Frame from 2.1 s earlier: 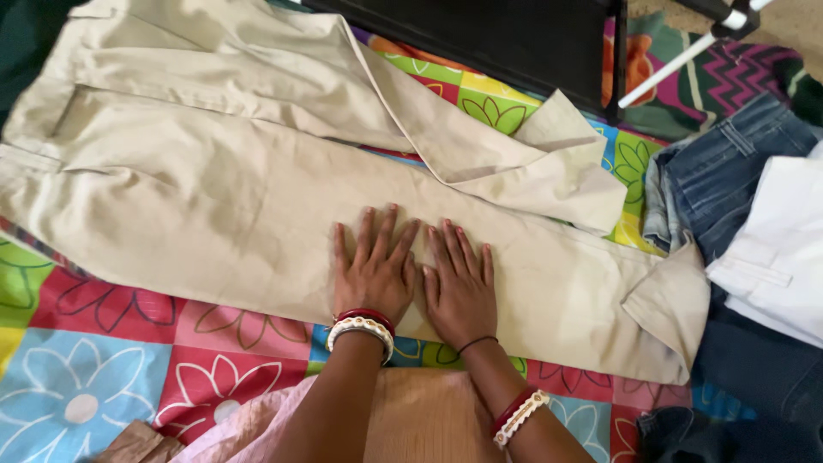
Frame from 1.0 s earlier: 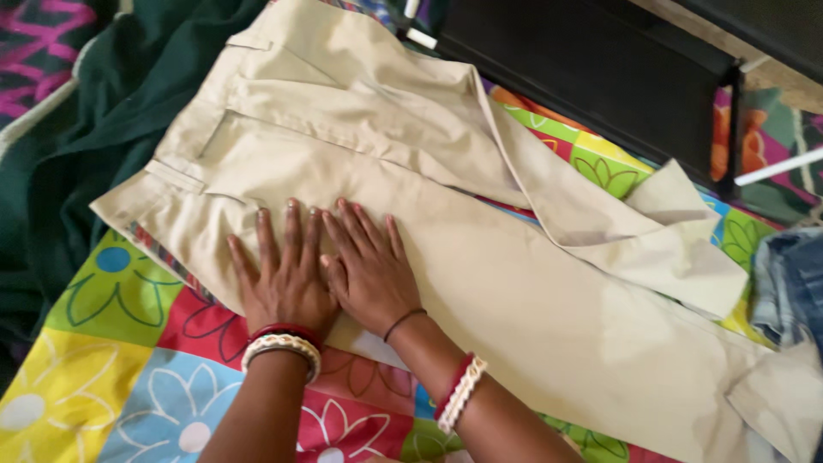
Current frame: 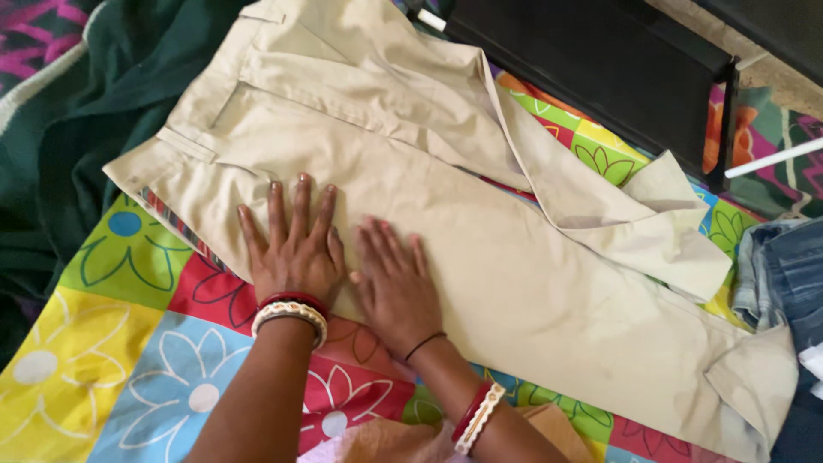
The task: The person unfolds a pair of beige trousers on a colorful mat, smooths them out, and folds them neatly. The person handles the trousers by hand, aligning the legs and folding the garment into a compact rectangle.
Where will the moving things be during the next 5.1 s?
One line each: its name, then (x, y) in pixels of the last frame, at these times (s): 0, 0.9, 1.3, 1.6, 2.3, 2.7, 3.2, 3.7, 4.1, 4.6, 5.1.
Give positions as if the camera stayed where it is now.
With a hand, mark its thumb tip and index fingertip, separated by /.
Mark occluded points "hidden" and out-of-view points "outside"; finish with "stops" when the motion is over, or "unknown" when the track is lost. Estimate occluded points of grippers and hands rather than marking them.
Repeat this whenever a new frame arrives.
left hand: (333, 234)/(330, 185) (435, 268)/(435, 222) (510, 308)/(517, 264) (513, 312)/(524, 269) (557, 307)/(561, 260) (537, 302)/(545, 256) (536, 298)/(543, 254) (535, 296)/(540, 254) (545, 304)/(552, 261) (530, 298)/(535, 257) (413, 202)/(416, 156)
right hand: (355, 274)/(364, 228) (522, 294)/(543, 254) (529, 293)/(550, 255) (568, 310)/(593, 274) (615, 305)/(648, 277) (581, 287)/(598, 249) (589, 297)/(618, 270) (639, 316)/(659, 289) (581, 305)/(602, 274) (578, 295)/(586, 262) (498, 210)/(491, 179)

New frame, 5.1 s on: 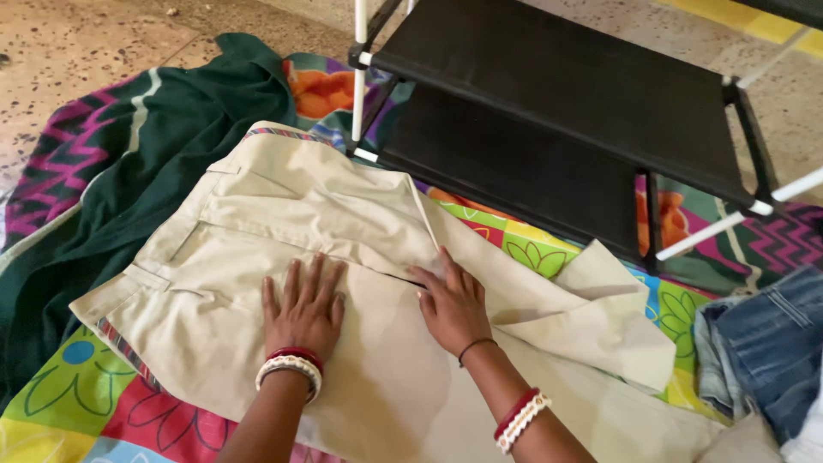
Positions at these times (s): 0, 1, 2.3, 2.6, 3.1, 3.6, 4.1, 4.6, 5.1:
beige trousers: (386, 296) (383, 332) (427, 370) (425, 364) (409, 362) (410, 378) (401, 376) (411, 380) (406, 350)
left hand: (340, 299)/(339, 259) (290, 269)/(292, 261) (167, 316)/(143, 319) (135, 316)/(141, 304) (103, 325)/(109, 321) (196, 382)/(159, 338) outside/(516, 435) outside outside/(572, 439)
right hand: (423, 297)/(413, 270) (458, 393)/(449, 392) (356, 444)/(321, 394) (396, 452)/(367, 421) outside/(324, 449) (466, 445)/(433, 404) (513, 458)/(503, 420) (592, 412)/(597, 393) (589, 418)/(587, 402)

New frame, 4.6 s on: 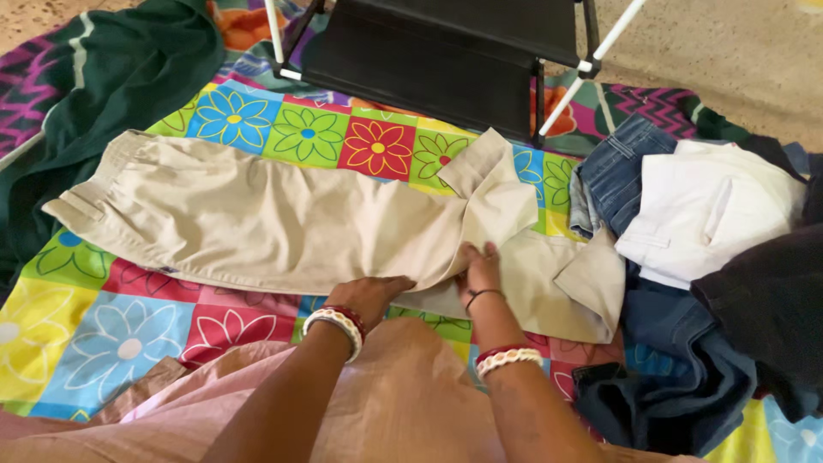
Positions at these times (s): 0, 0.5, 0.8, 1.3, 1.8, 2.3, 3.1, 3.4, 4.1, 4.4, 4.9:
beige trousers: (328, 234) (322, 217) (324, 231) (326, 223) (328, 222) (327, 219) (329, 220) (332, 219) (344, 220) (337, 230) (347, 233)
left hand: (386, 291)/(410, 280) (419, 280)/(441, 253) (471, 274)/(471, 244) (476, 291)/(498, 275) (478, 293)/(500, 270) (478, 286)/(497, 275) (473, 293)/(495, 276) (473, 293)/(490, 277) (459, 235)/(471, 222) (447, 212)/(453, 194) (452, 193)/(448, 188)
right hand: (470, 248)/(482, 240) (472, 255)/(473, 246) (491, 255)/(483, 248) (495, 243)/(506, 234) (563, 249)/(542, 253) (578, 266)/(583, 254) (583, 264)/(603, 266) (587, 247)/(605, 245) (555, 210)/(554, 197) (578, 238)/(580, 222) (578, 229)/(583, 218)

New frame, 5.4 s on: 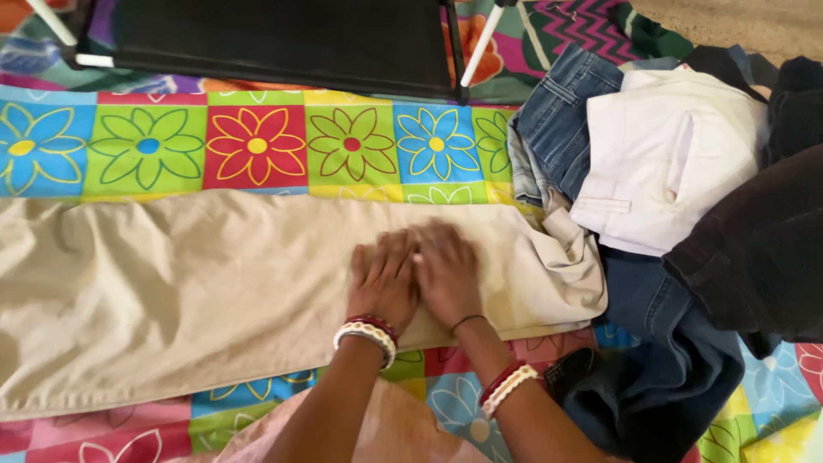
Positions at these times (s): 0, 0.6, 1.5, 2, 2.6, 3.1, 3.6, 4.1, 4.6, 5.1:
left hand: (417, 282)/(417, 243) (314, 305)/(307, 265) (122, 321)/(105, 279) (26, 259)/(11, 223) outside outside outside outside outside outside
right hand: (420, 259)/(421, 232) (363, 293)/(368, 251) (266, 311)/(258, 270) (104, 307)/(91, 262) (102, 295)/(88, 253) outside (90, 247)/(87, 205) outside (123, 246)/(147, 201) (11, 283)/(11, 233)

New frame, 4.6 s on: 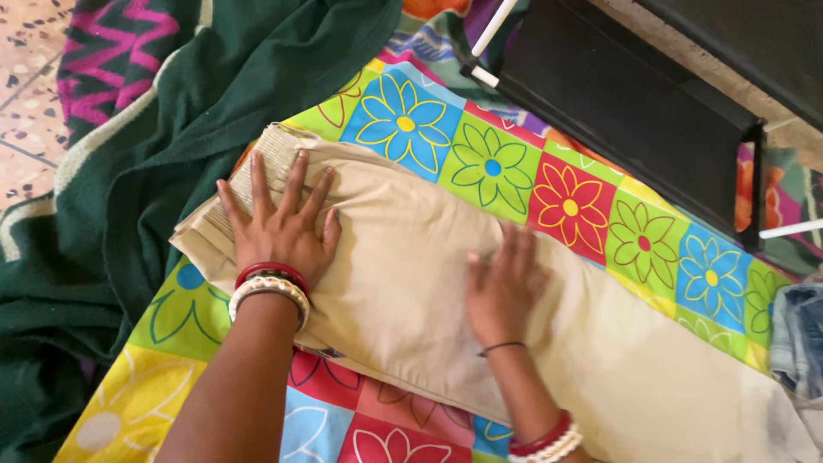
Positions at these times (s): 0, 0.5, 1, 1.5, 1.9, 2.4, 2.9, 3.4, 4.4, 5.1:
left hand: (335, 214)/(330, 173) (328, 211)/(329, 169) (329, 218)/(328, 173) (326, 216)/(328, 174) (311, 215)/(308, 168) (311, 215)/(305, 173) (392, 269)/(389, 227) (347, 237)/(335, 195) (273, 259)/(271, 206) (267, 262)/(264, 205)
right hand: (472, 255)/(511, 225) (387, 252)/(404, 206) (316, 284)/(332, 228) (451, 307)/(482, 264) (347, 242)/(333, 196) (368, 283)/(387, 232) (388, 296)/(408, 246) (398, 290)/(410, 244) (404, 286)/(412, 239) (308, 285)/(322, 236)

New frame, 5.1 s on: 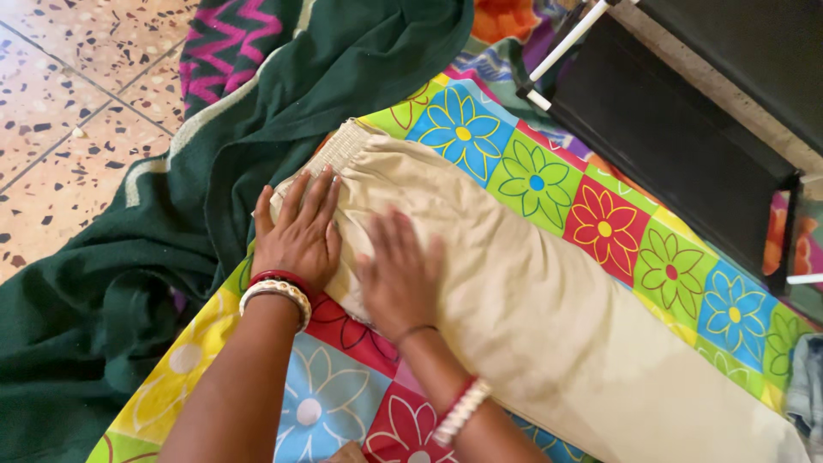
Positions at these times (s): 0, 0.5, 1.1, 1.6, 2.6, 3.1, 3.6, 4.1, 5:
left hand: (331, 230)/(335, 180) (333, 225)/(335, 179) (333, 228)/(337, 183) (335, 228)/(339, 182) (445, 294)/(452, 251) (447, 290)/(452, 248) (442, 289)/(449, 246) (440, 288)/(447, 239) (438, 285)/(446, 238)
right hand: (362, 255)/(378, 215) (344, 263)/(365, 219) (445, 289)/(475, 255) (386, 274)/(396, 230) (459, 318)/(467, 278) (565, 337)/(597, 310) (526, 325)/(545, 287) (447, 311)/(450, 268) (546, 292)/(561, 255)

